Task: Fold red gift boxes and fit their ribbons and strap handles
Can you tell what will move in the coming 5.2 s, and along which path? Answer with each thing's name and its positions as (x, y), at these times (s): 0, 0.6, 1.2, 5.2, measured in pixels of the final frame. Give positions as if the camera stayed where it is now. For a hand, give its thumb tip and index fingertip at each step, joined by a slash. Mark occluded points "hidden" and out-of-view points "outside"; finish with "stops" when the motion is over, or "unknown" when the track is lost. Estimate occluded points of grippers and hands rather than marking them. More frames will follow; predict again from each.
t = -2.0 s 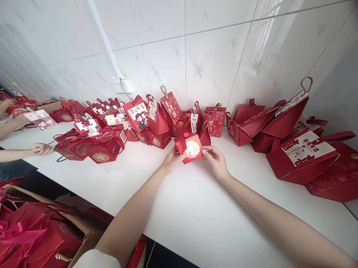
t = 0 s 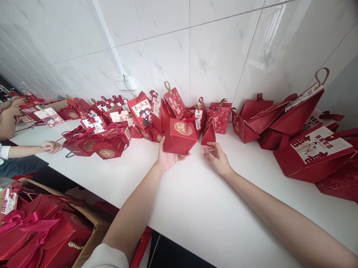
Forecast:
red gift box with ribbon bow and gold emblem: (180, 137) (194, 168) (192, 170) (42, 178)
left hand: (164, 137)/(185, 140) (176, 163)/(186, 147) (173, 171)/(171, 151) (35, 170)/(45, 142)
right hand: (206, 150)/(207, 144) (206, 151)/(207, 145) (210, 148)/(201, 150) (209, 157)/(208, 160)

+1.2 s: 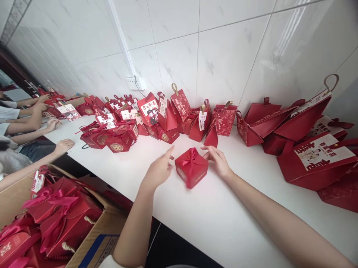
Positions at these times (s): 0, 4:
red gift box with ribbon bow and gold emblem: (191, 167) (68, 162)
left hand: (173, 167)/(174, 148) (64, 154)/(70, 134)
right hand: (210, 148)/(202, 149) (209, 157)/(208, 160)

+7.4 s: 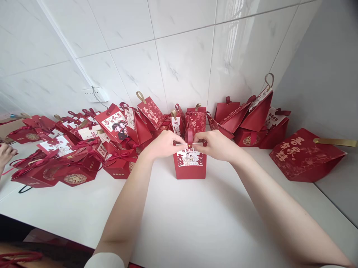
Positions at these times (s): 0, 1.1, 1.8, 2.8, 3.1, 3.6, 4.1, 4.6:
left hand: (187, 146)/(187, 149) (177, 136)/(175, 134) (191, 154)/(188, 150) (191, 146)/(190, 148) (189, 152)/(189, 148) (191, 145)/(191, 146) (192, 149)/(191, 147) (191, 148)/(190, 146)
right hand: (197, 146)/(200, 148) (195, 150)/(190, 151) (196, 149)/(194, 142) (189, 138)/(198, 143) (188, 138)/(197, 143) (195, 143)/(198, 145) (197, 146)/(199, 148) (198, 150)/(200, 147)

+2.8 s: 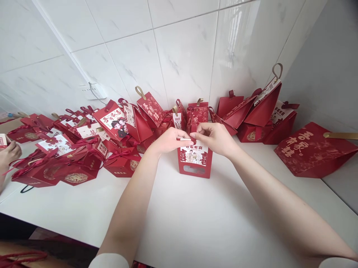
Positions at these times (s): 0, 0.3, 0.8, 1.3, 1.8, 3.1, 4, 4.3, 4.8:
triangular red gift box with window and white card: (195, 159) (194, 159) (196, 158) (197, 158) (197, 158) (196, 155) stops
left hand: (194, 143)/(192, 145) (192, 149)/(191, 145) (194, 142)/(194, 143) (195, 146)/(194, 144) (194, 145)/(193, 143) (198, 141)/(195, 139) (183, 137)/(192, 141) (183, 141)/(194, 145) (183, 146)/(194, 147)
right hand: (191, 134)/(201, 139) (191, 135)/(200, 139) (199, 139)/(202, 142) (201, 143)/(203, 144) (201, 147)/(203, 144) (205, 138)/(203, 135) (209, 127)/(202, 137) (217, 146)/(204, 145) (207, 159)/(204, 146)

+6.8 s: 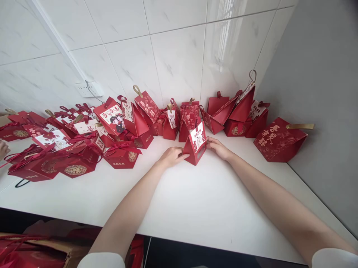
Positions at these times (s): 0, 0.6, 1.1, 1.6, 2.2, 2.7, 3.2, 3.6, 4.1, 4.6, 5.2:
triangular red gift box with window and white card: (195, 144) (198, 140) (196, 142) (195, 141) (193, 142) (199, 142) (196, 137) (191, 141) (186, 145) (188, 146) (192, 143)
left hand: (188, 155)/(184, 157) (190, 149)/(187, 155) (190, 155)/(184, 161) (188, 154)/(184, 161) (187, 157)/(183, 163) (190, 153)/(186, 152) (185, 153)/(181, 149) (182, 152)/(180, 147) (176, 151)/(176, 149) (184, 156)/(176, 157) (186, 150)/(182, 158)
right hand: (206, 146)/(202, 143) (205, 141)/(202, 140) (199, 153)/(207, 157) (197, 154)/(204, 162) (196, 155)/(203, 162) (208, 144)/(209, 148) (206, 142)/(213, 148) (201, 151)/(201, 153) (197, 159)/(196, 160) (199, 151)/(205, 152) (197, 153)/(202, 159)

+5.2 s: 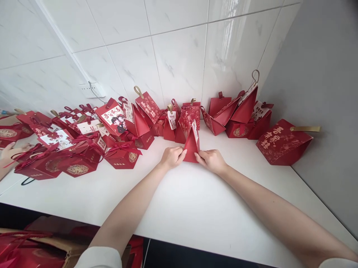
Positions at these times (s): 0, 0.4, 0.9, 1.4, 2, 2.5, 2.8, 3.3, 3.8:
triangular red gift box with window and white card: (192, 144) (193, 142) (196, 141) (196, 138) (201, 140) (197, 141) (193, 149) (192, 140) (182, 150)
left hand: (186, 151)/(182, 159) (181, 141)/(181, 150) (191, 151)/(187, 142) (186, 148)/(186, 142) (191, 154)/(194, 140) (182, 147)/(183, 136) (178, 138)/(186, 145) (183, 148)/(186, 143) (175, 147)/(174, 143)
right hand: (197, 154)/(202, 161) (203, 148)/(204, 135) (197, 149)/(202, 154) (200, 148)/(205, 154) (207, 142)/(207, 154) (203, 148)/(205, 148) (199, 154)/(190, 151) (204, 147)/(213, 131) (195, 160)/(194, 143)

